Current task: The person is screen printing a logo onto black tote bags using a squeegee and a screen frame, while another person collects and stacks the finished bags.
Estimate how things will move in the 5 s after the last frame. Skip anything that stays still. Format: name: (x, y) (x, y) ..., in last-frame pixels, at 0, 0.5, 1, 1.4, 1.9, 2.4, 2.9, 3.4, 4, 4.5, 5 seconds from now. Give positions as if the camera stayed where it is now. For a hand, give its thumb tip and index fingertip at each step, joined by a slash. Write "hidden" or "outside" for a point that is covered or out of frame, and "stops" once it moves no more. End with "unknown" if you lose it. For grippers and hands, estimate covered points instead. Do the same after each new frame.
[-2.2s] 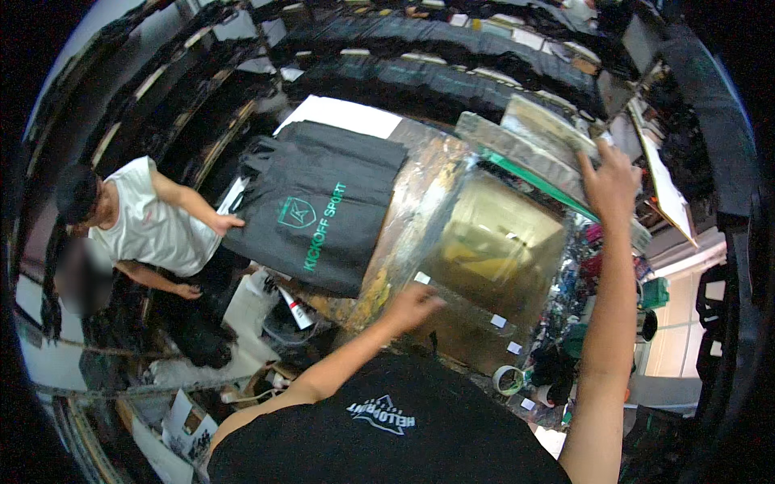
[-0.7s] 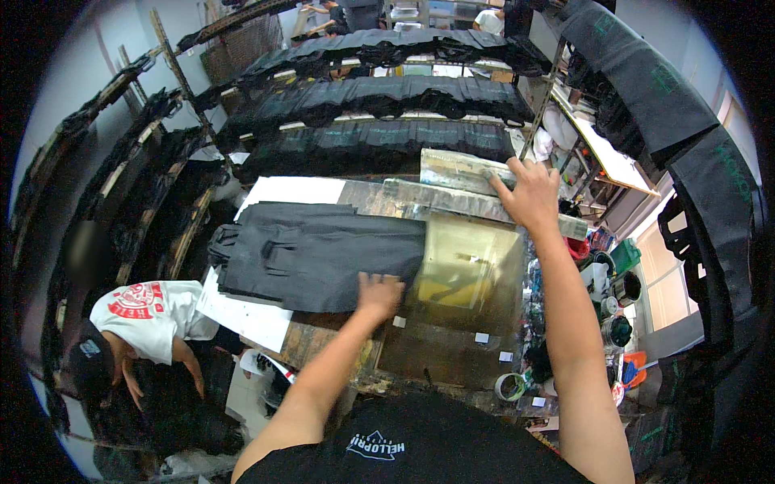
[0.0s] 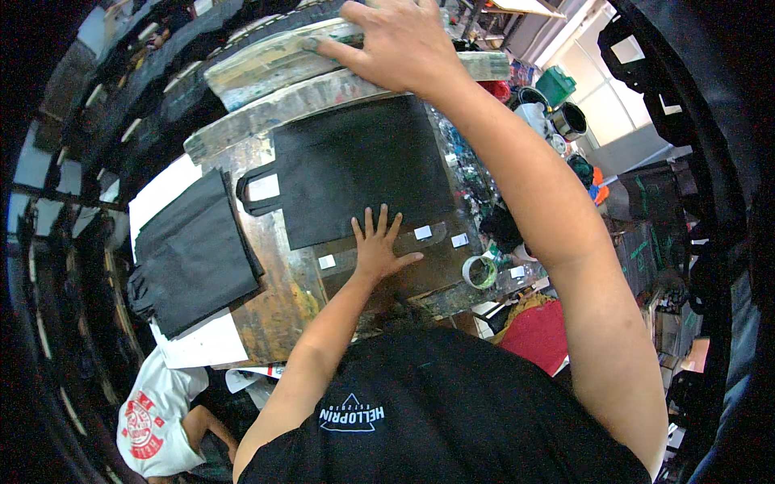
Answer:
wooden squeegee: (285, 58) (297, 60) (298, 86) (362, 216) (364, 228) (342, 138) (335, 97) (336, 96) (350, 138) (373, 227) (374, 232)
screen frame with green ink: (327, 94) (335, 91) (337, 121) (354, 168) stops
black tote bag: (361, 169) (367, 174) (261, 203) stops
left hand: (420, 258)/(398, 214) (433, 267)/(408, 221) (373, 225)/(339, 192) (289, 272)/(310, 261) (290, 268)/(316, 257) (288, 276)/(318, 267) (298, 278)/(340, 294) (335, 108)/(310, 93) (346, 146)/(319, 145) (371, 239)/(343, 234) (362, 264)/(318, 229)
right hand: (315, 40)/(360, 22) (328, 47)/(354, 14) (330, 82)/(357, 49) (412, 213)/(394, 190) (408, 227)/(393, 205) (381, 135)/(366, 121) (368, 97)/(355, 78) (365, 92)/(355, 83) (375, 131)/(369, 125) (404, 222)/(398, 215) (407, 233)/(391, 216)

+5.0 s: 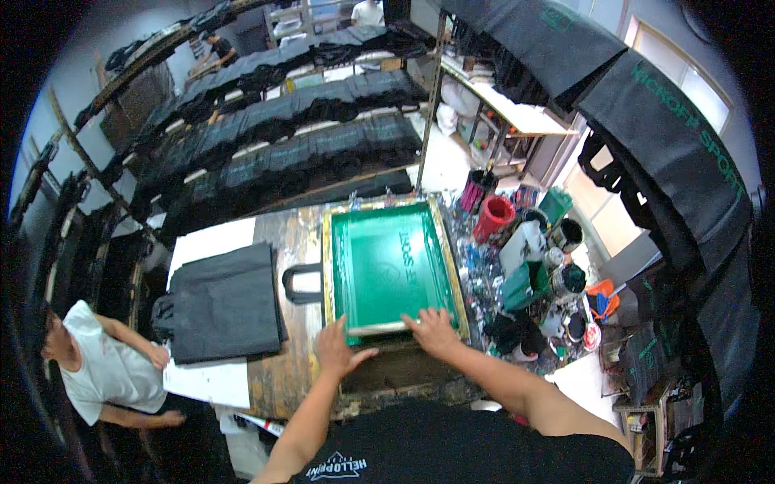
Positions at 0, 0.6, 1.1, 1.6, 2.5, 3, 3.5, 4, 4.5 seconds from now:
wooden squeegee: (390, 328) (391, 324) (369, 206) (365, 171) (377, 177) (356, 166) (361, 155) (363, 168) (351, 171)
screen frame with green ink: (389, 267) (388, 266) (383, 234) (374, 205) (391, 205) (375, 194) (381, 186) (378, 196) (371, 200)
black tote bag: (302, 283) (302, 283) (302, 283) (389, 280) (254, 313) (173, 367) (173, 367) (173, 367) hidden
black tote bag: (224, 305) (224, 305) (224, 305) (224, 305) (224, 305) (224, 305) (225, 309) (276, 299) (369, 284)
left hand: (375, 352)/(343, 315) (349, 358)/(319, 334) (318, 276)/(277, 262) (333, 329)/(323, 330) (161, 374)/(154, 389) (293, 337)/(283, 328) (267, 343)/(252, 333) (315, 305)/(310, 312) (409, 357)/(392, 319)
right hand: (418, 333)/(406, 317) (419, 331)/(410, 313) (385, 214)/(405, 195) (378, 166)/(403, 159) (379, 180)/(401, 168) (378, 164)/(402, 154) (382, 153)/(404, 144) (375, 164)/(398, 153) (369, 161)/(398, 150)

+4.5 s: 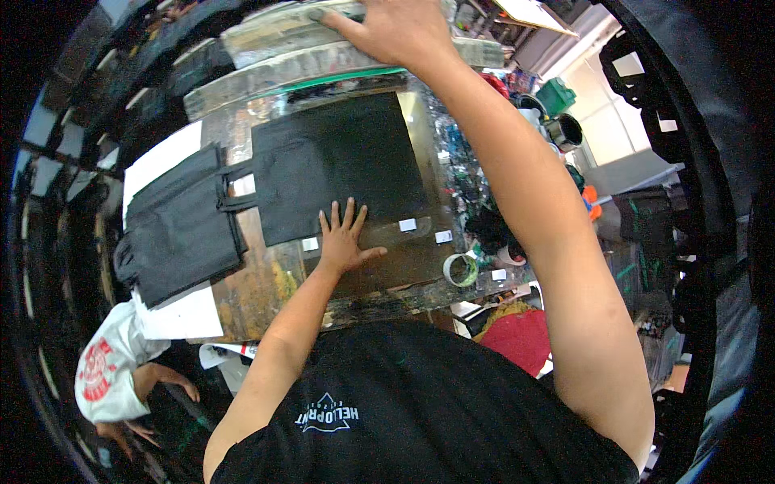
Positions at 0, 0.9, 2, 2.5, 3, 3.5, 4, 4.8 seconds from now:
wooden squeegee: (303, 29) (337, 113) (347, 170) (341, 97) (334, 94) (349, 94) (354, 173) (357, 227)
screen frame with green ink: (333, 65) (345, 139) (354, 154) stops
black tote bag: (339, 167) (256, 177) stops
left hand: (385, 251)/(365, 207) (209, 202)/(255, 165) (268, 242)/(301, 240) (280, 249)/(315, 259) (321, 117)/(303, 104) (338, 105)/(312, 103) (346, 184)/(319, 179) (322, 255)/(290, 229)
right hand: (326, 13)/(370, 3) (363, 124)/(379, 91) (380, 165)/(370, 152) (368, 97)/(359, 74) (368, 89)/(357, 79) (374, 99)/(372, 92) (388, 172)/(385, 165) (390, 234)/(381, 216)

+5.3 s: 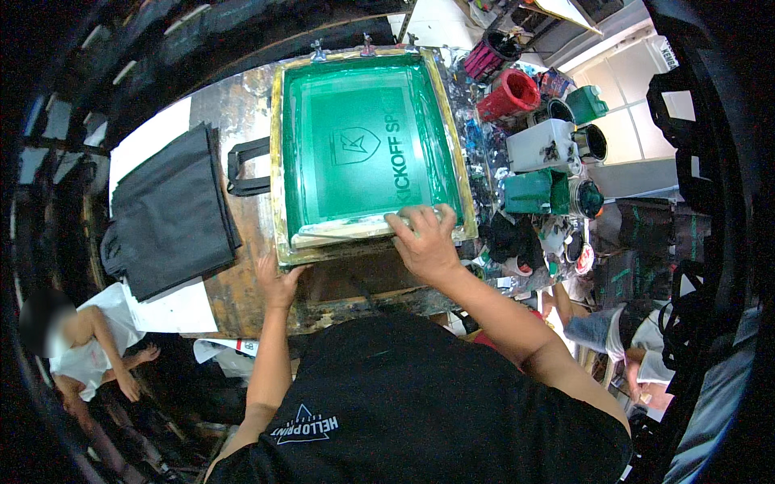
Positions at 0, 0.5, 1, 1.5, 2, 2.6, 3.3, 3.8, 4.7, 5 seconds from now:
wooden squeegee: (357, 227) (314, 53) (314, 4) (310, 39) (316, 47) (358, 32) (354, 18) (319, 27) (297, 20) (286, 5)
screen frame with green ink: (366, 148) (350, 83) (348, 53) (353, 72) (366, 72) (396, 63) (384, 56) (365, 67) (350, 61) (335, 53)
black tote bag: (247, 167) (247, 167) (359, 148) (202, 220) (186, 263) (186, 263) (186, 263) (186, 263) hidden hidden
black tote bag: (172, 214) (172, 214) (172, 214) (172, 214) (172, 214) (172, 214) (172, 214) (166, 214) (329, 160) (362, 156)
left hand: (302, 264)/(278, 243) (271, 166)/(223, 152) (280, 197)/(275, 202) (152, 295)/(159, 299) (306, 301)/(296, 293) (291, 260)/(282, 243) (224, 240)/(208, 226) (216, 248)/(204, 234) (388, 248)/(374, 196) (416, 248)/(404, 195)
right hand: (397, 239)/(389, 217) (355, 37)/(407, 24) outside (361, 30)/(404, 12) (372, 48)/(410, 29) (403, 38)/(431, 8) (413, 17)/outside (383, 21)/outside outside/(427, 8) outside

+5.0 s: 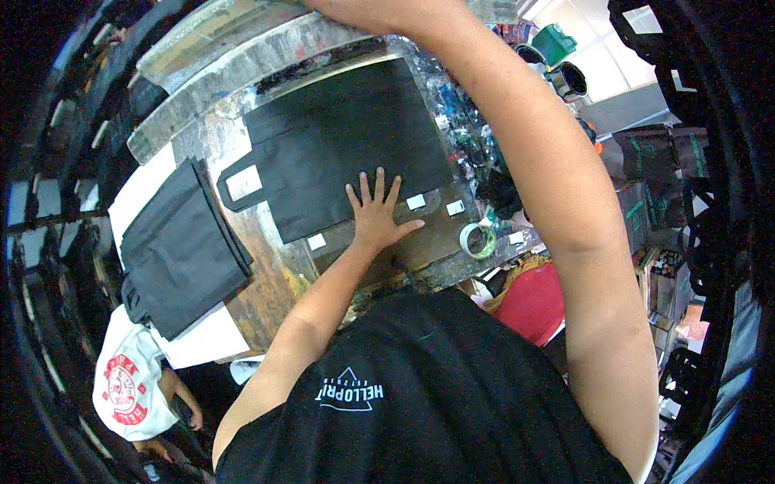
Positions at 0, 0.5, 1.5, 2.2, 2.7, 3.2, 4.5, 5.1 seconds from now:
wooden squeegee: (224, 30) (250, 14) (352, 171) (376, 196) (345, 117) (314, 82) (312, 101) (314, 67)
screen frame with green ink: (291, 58) (297, 44) (341, 139) stops
black tote bag: (348, 148) (303, 161) (242, 185) stops
right hand: outside outside (396, 168)/(381, 139) (423, 186)/(406, 169) (385, 97)/(365, 89) (350, 66)/(325, 50) (348, 94)/(339, 86) (354, 62)/(337, 40)

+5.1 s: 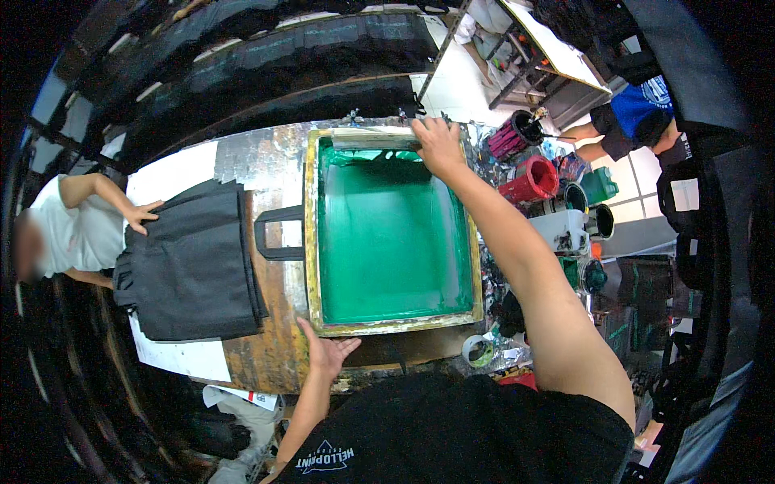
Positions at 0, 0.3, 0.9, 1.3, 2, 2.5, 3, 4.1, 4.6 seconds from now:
wooden squeegee: (381, 142) (374, 144) (382, 142) (381, 156) (389, 293) (377, 295) (378, 302) (410, 168) (396, 102)
screen frame with green ink: (391, 227) (390, 227) (390, 227) (390, 227) (390, 227) (390, 227) (390, 227) (407, 185) (393, 148)
black tote bag: (277, 234) (277, 234) (277, 234) (277, 234) (277, 234) (277, 234) (277, 234) (277, 234) (391, 228)
left hand: (297, 318)/(328, 321) (319, 322)/(349, 344) (370, 151)/(347, 140) (371, 165)/(346, 157) (378, 305)/(354, 297) (360, 325)/(328, 293) (331, 328)/(308, 309) (302, 255)/(251, 212) (330, 281)/(311, 275)
right hand: (420, 151)/(413, 123) (414, 145)/(404, 130) (410, 150)/(402, 130) (411, 164)/(410, 148) (424, 292)/(418, 282) (409, 304)/(407, 281) (412, 310)/(405, 293) (451, 212)/(485, 156) (438, 147)/(487, 91)

